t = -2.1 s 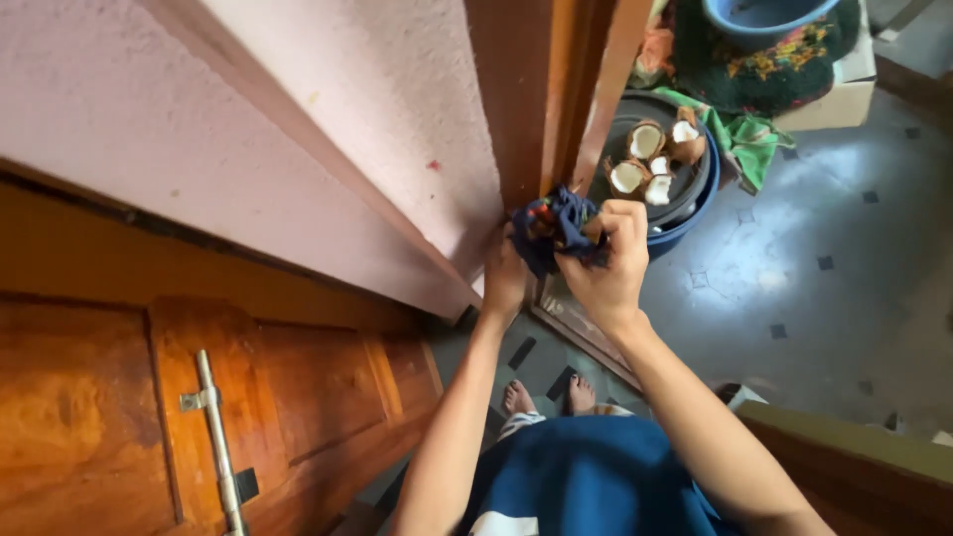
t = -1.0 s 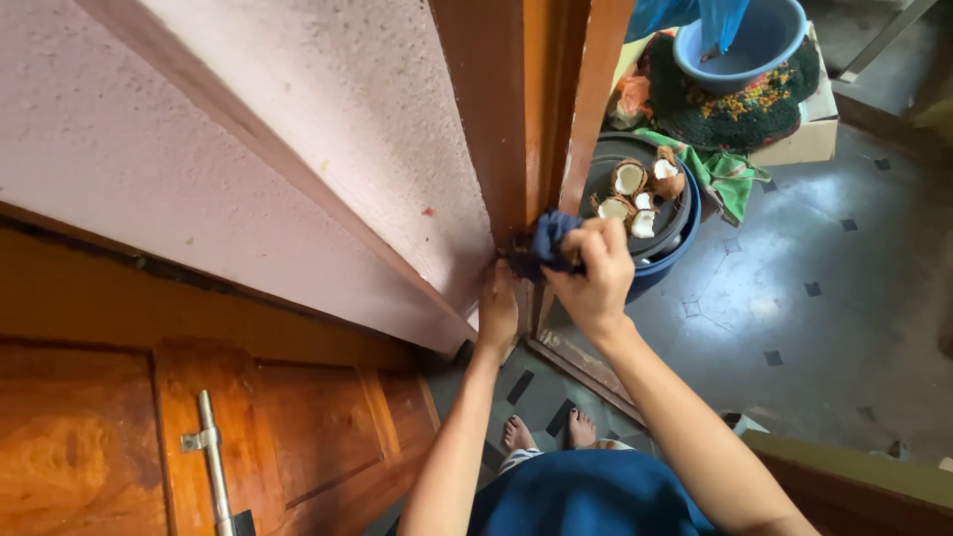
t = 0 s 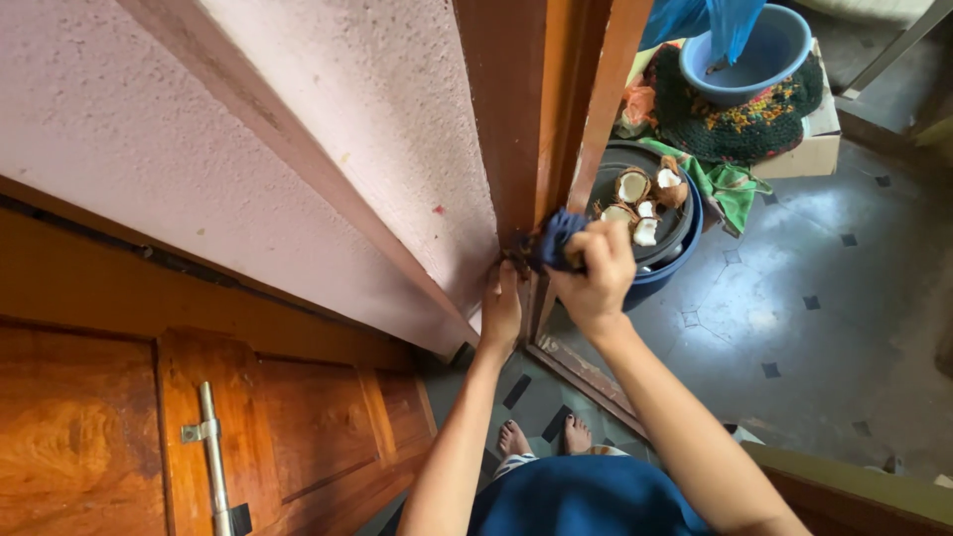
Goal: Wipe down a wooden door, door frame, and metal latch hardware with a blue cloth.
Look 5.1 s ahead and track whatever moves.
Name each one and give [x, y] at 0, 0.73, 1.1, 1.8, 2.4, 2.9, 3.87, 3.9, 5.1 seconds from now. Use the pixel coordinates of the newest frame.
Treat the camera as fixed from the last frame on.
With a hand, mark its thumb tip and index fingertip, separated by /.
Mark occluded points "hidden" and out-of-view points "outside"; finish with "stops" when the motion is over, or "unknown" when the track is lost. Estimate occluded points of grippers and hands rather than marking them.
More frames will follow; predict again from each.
dark blue patterned cloth: [557, 243] [537, 253] [544, 256] [539, 254] [542, 250] [541, 245] [539, 237] [538, 240] [550, 270]
left hand: [508, 265]/[527, 263] [502, 246]/[516, 246] [504, 250]/[521, 254] [501, 251]/[517, 249] [506, 257]/[522, 249] [507, 266]/[516, 249] [502, 259]/[510, 249] [505, 261]/[510, 249] [517, 244]/[522, 247]
right hand: [553, 250]/[575, 247] [546, 265]/[557, 255] [547, 272]/[561, 259] [544, 266]/[559, 250] [540, 261]/[561, 247] [541, 256]/[562, 244] [541, 255]/[555, 234] [540, 253]/[554, 233] [557, 279]/[557, 263]

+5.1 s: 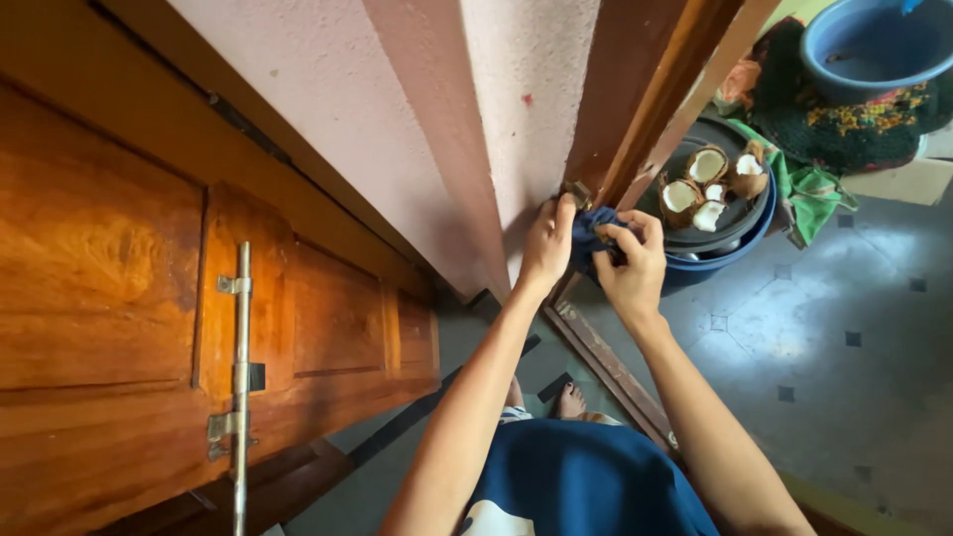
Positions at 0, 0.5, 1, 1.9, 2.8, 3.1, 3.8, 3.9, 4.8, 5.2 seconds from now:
dark blue patterned cloth: [594, 235] [600, 240] [645, 196] [649, 197] [666, 185] [679, 155] [655, 197] [628, 226] [622, 227] [614, 230]
left hand: [566, 201]/[569, 206] [560, 199]/[564, 208] [629, 227]/[608, 174] [597, 223]/[614, 185] [597, 221]/[615, 189] [599, 219]/[608, 187] [609, 221]/[616, 189] [597, 222]/[614, 191] [606, 241]/[595, 196] [558, 248]/[565, 196]
right hand: [599, 247]/[604, 230] [608, 254]/[607, 230] [635, 206]/[660, 178] [656, 183]/[638, 185] [716, 172]/[659, 165] [720, 122]/[668, 92] [656, 206]/[676, 181] [670, 171]/[639, 165] [621, 233]/[656, 203] [609, 246]/[632, 227]

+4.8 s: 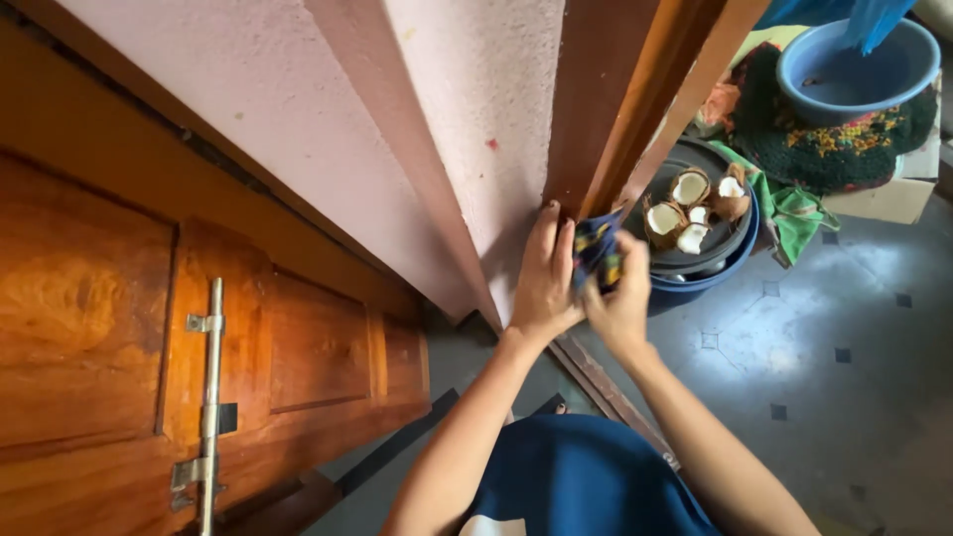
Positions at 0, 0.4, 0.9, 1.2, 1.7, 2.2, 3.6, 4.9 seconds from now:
dark blue patterned cloth: [597, 250] [590, 254] [588, 266] [603, 230] [601, 228] [601, 230] [585, 267] [528, 260]
left hand: [583, 265]/[569, 221] [532, 273]/[540, 221] [540, 266]/[543, 233] [540, 264]/[539, 237] [541, 260]/[535, 235] [540, 253]/[538, 232] [547, 248]/[541, 227] [469, 301]/[466, 275]
right hand: [596, 256]/[629, 227] [586, 269]/[607, 251] [582, 278]/[600, 260] [595, 238]/[619, 224] [595, 234]/[619, 222] [600, 240]/[619, 224] [586, 281]/[604, 253] [552, 262]/[547, 232]

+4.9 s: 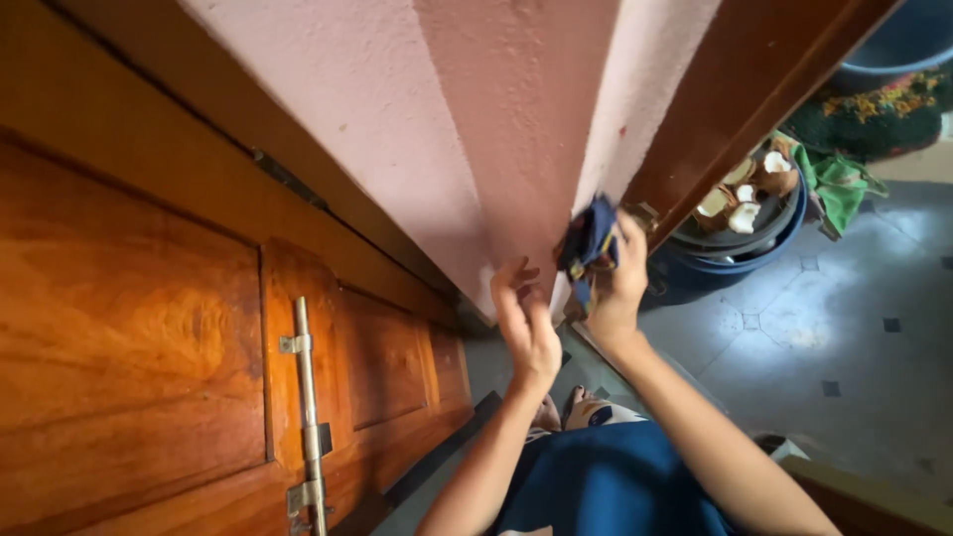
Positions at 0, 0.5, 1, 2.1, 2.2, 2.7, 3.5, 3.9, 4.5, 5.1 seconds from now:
dark blue patterned cloth: [590, 243] [504, 215] [488, 214] [476, 166] [475, 165] [481, 178] [476, 197] [484, 213] [471, 186] [469, 162]
left hand: [532, 288]/[526, 263] [491, 249]/[474, 213] [501, 233]/[478, 204] [483, 211]/[474, 170] [485, 205]/[472, 167] [490, 216]/[482, 177] [486, 228]/[478, 189] [487, 242]/[483, 211] [482, 231]/[469, 186] [477, 199]/[466, 160]
right hand: [615, 243]/[607, 213] [550, 323]/[557, 269] [529, 309]/[524, 264] [497, 251]/[497, 217] [505, 244]/[504, 214] [505, 233]/[504, 187] [512, 232]/[505, 203] [515, 234]/[504, 210] [513, 233]/[504, 202] [521, 246]/[512, 214]

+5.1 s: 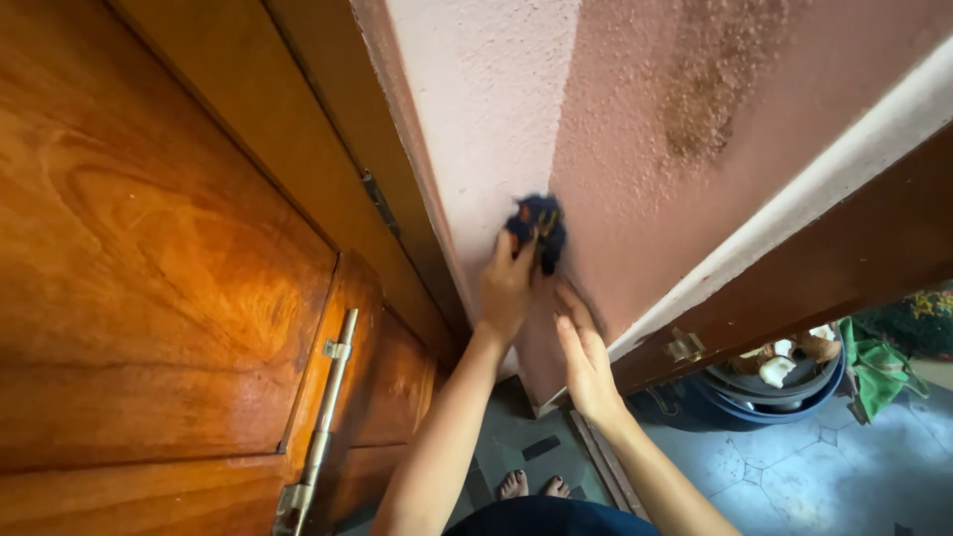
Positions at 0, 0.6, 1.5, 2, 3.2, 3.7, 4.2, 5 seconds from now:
dark blue patterned cloth: [536, 228] [564, 293] [541, 319] [538, 314] [602, 335] [606, 334] [572, 354] [655, 313]
left hand: [532, 262]/[535, 225] [534, 331]/[547, 304] [509, 318]/[526, 298] [499, 319]/[519, 299] [531, 326]/[546, 296] [531, 328]/[548, 300] [525, 342]/[544, 319] [606, 354]/[606, 310]
right hand: [564, 319]/[562, 287] [566, 356]/[544, 322] [555, 353]/[544, 313] [556, 358]/[539, 312] [598, 348]/[631, 315] [589, 338]/[632, 321] [569, 346]/[609, 314] [661, 329]/[694, 308]

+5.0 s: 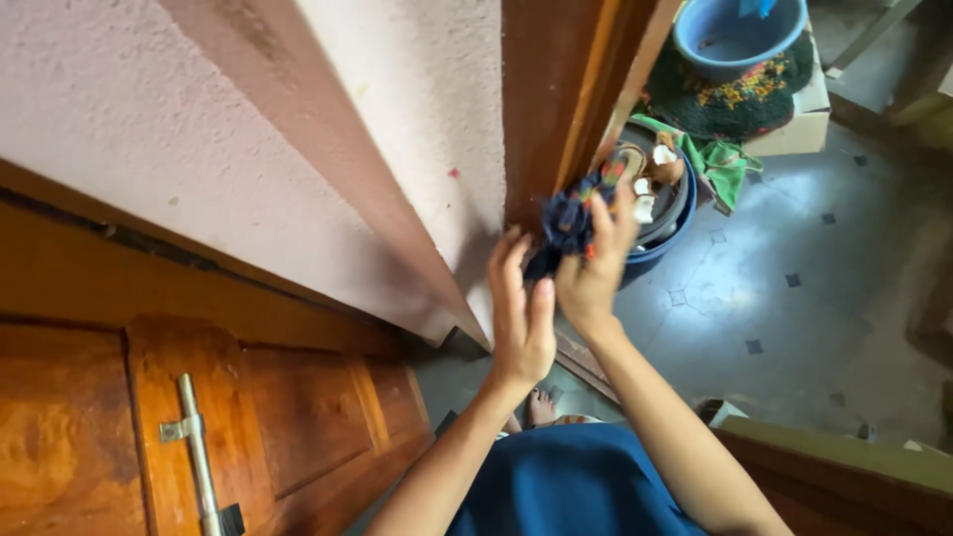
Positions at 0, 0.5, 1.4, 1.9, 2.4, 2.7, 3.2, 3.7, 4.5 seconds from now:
dark blue patterned cloth: [572, 220] [603, 191] [633, 150] [640, 149] [638, 175] [611, 219] [618, 206] [626, 208] [624, 181]
left hand: [540, 279]/[523, 236] [548, 253]/[518, 216] [580, 218]/[547, 189] [552, 227]/[542, 201] [564, 226]/[549, 208] [557, 229]/[557, 211] [560, 230]/[560, 210] [561, 234]/[561, 212] [572, 239]/[561, 219]
right hand: [584, 234]/[605, 200] [577, 215]/[619, 175] [628, 163]/[642, 127] [627, 169]/[653, 127] [611, 208]/[663, 149] [589, 241]/[630, 196] [598, 234]/[641, 184] [601, 234]/[651, 182] [593, 210]/[640, 158]

